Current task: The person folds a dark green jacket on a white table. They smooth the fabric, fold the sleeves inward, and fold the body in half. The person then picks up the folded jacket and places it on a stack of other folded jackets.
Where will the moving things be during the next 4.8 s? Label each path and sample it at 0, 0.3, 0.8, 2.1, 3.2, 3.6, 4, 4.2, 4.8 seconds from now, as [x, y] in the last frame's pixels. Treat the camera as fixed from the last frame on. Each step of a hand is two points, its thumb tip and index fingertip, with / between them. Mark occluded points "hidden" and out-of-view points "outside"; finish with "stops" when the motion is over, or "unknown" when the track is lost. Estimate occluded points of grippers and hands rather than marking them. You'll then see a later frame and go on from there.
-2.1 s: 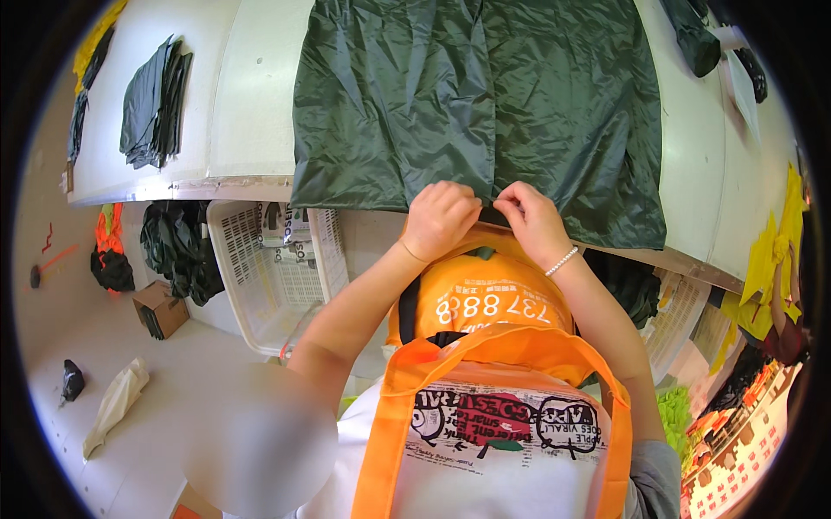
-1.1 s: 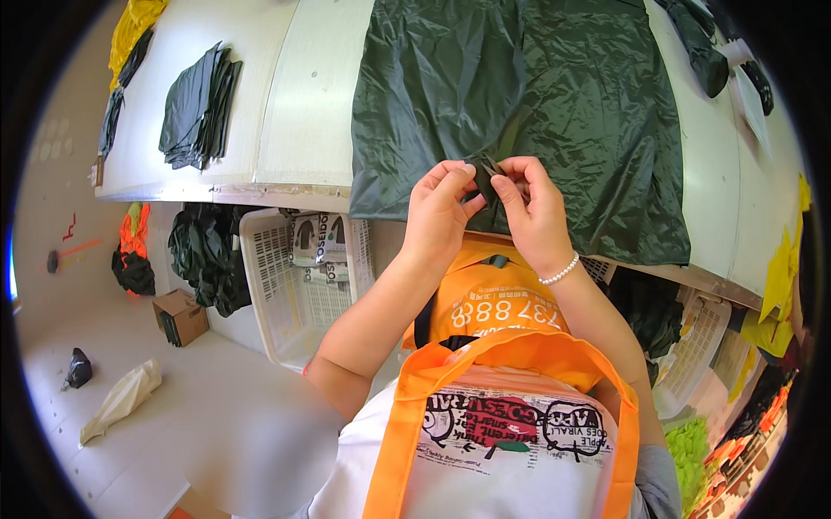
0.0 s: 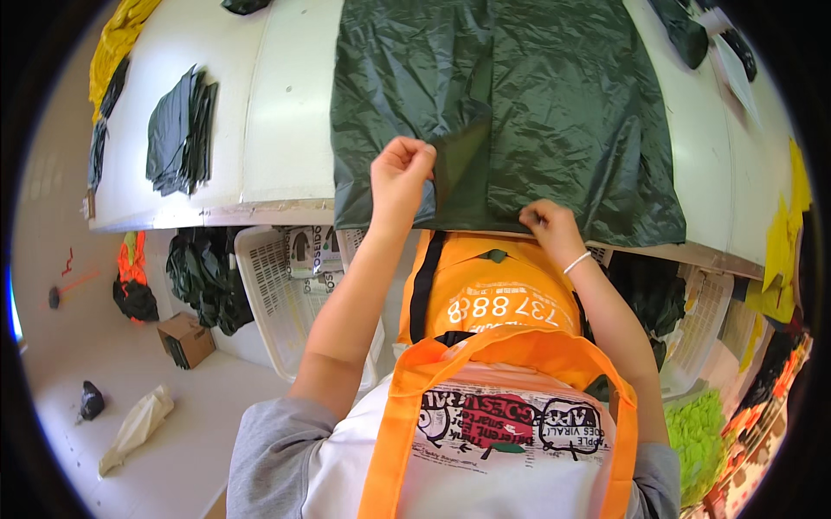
dark green jacket: [493, 91] [509, 80] [544, 55] [590, 68] [524, 58] [459, 81] [522, 46] [615, 60] [592, 377]
small thread snips: [599, 179] [614, 178] [684, 149] [766, 191] [737, 172] [742, 168] [747, 162] stops
left hand: [429, 152]/[428, 154] [518, 161]/[520, 125] [595, 132]/[592, 132] [647, 39]/[642, 37] [501, 257]/[502, 263] [448, 334]/[437, 334] [598, 57]/[571, 48] [664, 127]/[657, 115] outside
right hand: [526, 217]/[528, 211] [575, 176]/[574, 178] [615, 157]/[631, 152] [696, 190]/[717, 171] [723, 178]/[725, 173] [692, 60]/[688, 57] [615, 105]/[601, 107] [626, 116]/[610, 115] [676, 294]/[678, 280]

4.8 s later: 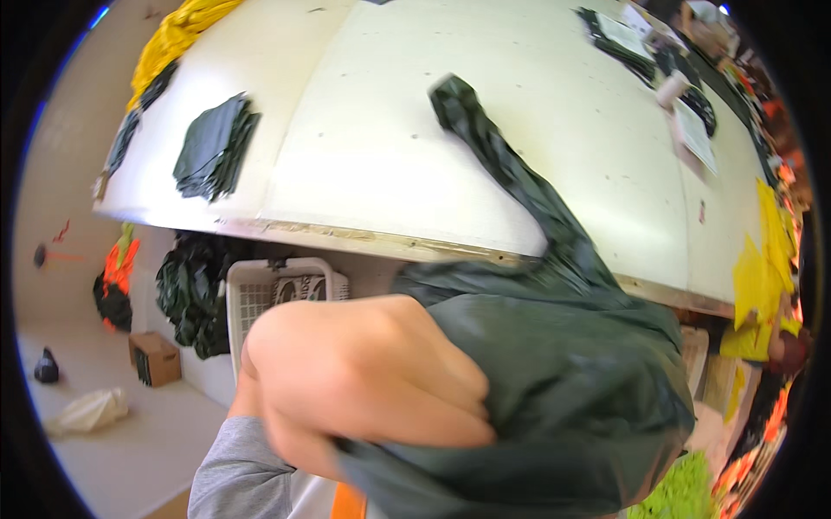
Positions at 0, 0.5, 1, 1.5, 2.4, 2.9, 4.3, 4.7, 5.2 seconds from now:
dark green jacket: [552, 370] [598, 277] [445, 192] [413, 195] [435, 193] [496, 200] [463, 206] [488, 202] [503, 151]
left hand: [415, 496]/[445, 447] [325, 293]/[351, 265] [303, 282]/[276, 261] [263, 205]/[254, 210] [274, 153]/[261, 135] [402, 218]/[393, 183] [398, 295]/[392, 254] [334, 283]/[320, 247] [322, 272]/[308, 233]
right hand: [633, 325]/[635, 317] [793, 279]/[803, 263] [393, 114]/[388, 83] [484, 155]/[489, 126] [477, 105]/[483, 82] [657, 267]/[675, 274] [715, 206]/[710, 223] [666, 293]/[668, 306] [780, 150]/[769, 140]

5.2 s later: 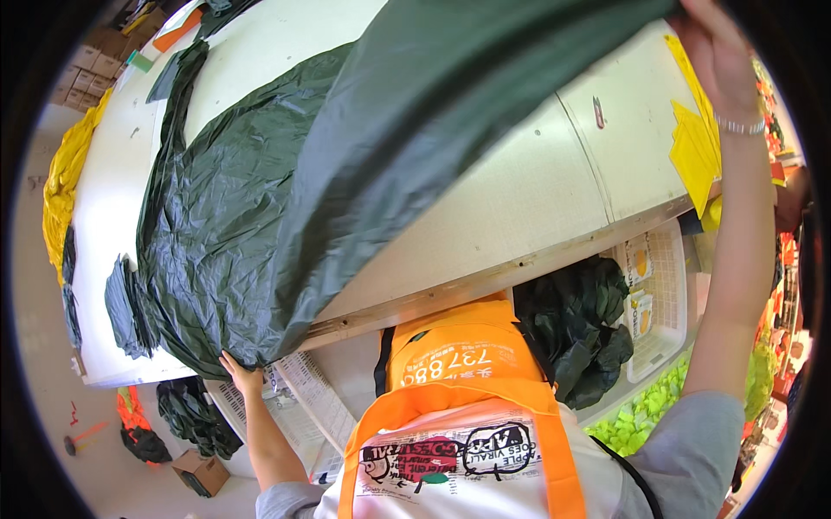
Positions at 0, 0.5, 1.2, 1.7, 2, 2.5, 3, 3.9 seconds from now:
dark green jacket: [331, 175] [360, 206] [374, 185] [381, 166] [373, 172] [364, 196] [314, 215] [282, 250]
left hand: [247, 373]/[217, 353] [225, 367]/[214, 363] [466, 180]/[449, 152] [501, 54]/[495, 42] [535, 69]/[522, 54] [316, 217]/[280, 207] [197, 334]/[185, 351] [232, 370]/[241, 371]
right hand: outside [603, 222]/[600, 224] [526, 144]/[524, 139] [497, 77]/[508, 76] [476, 36]/[483, 41] [495, 56]/[493, 47] [477, 158]/[473, 132] [365, 235]/[358, 204]

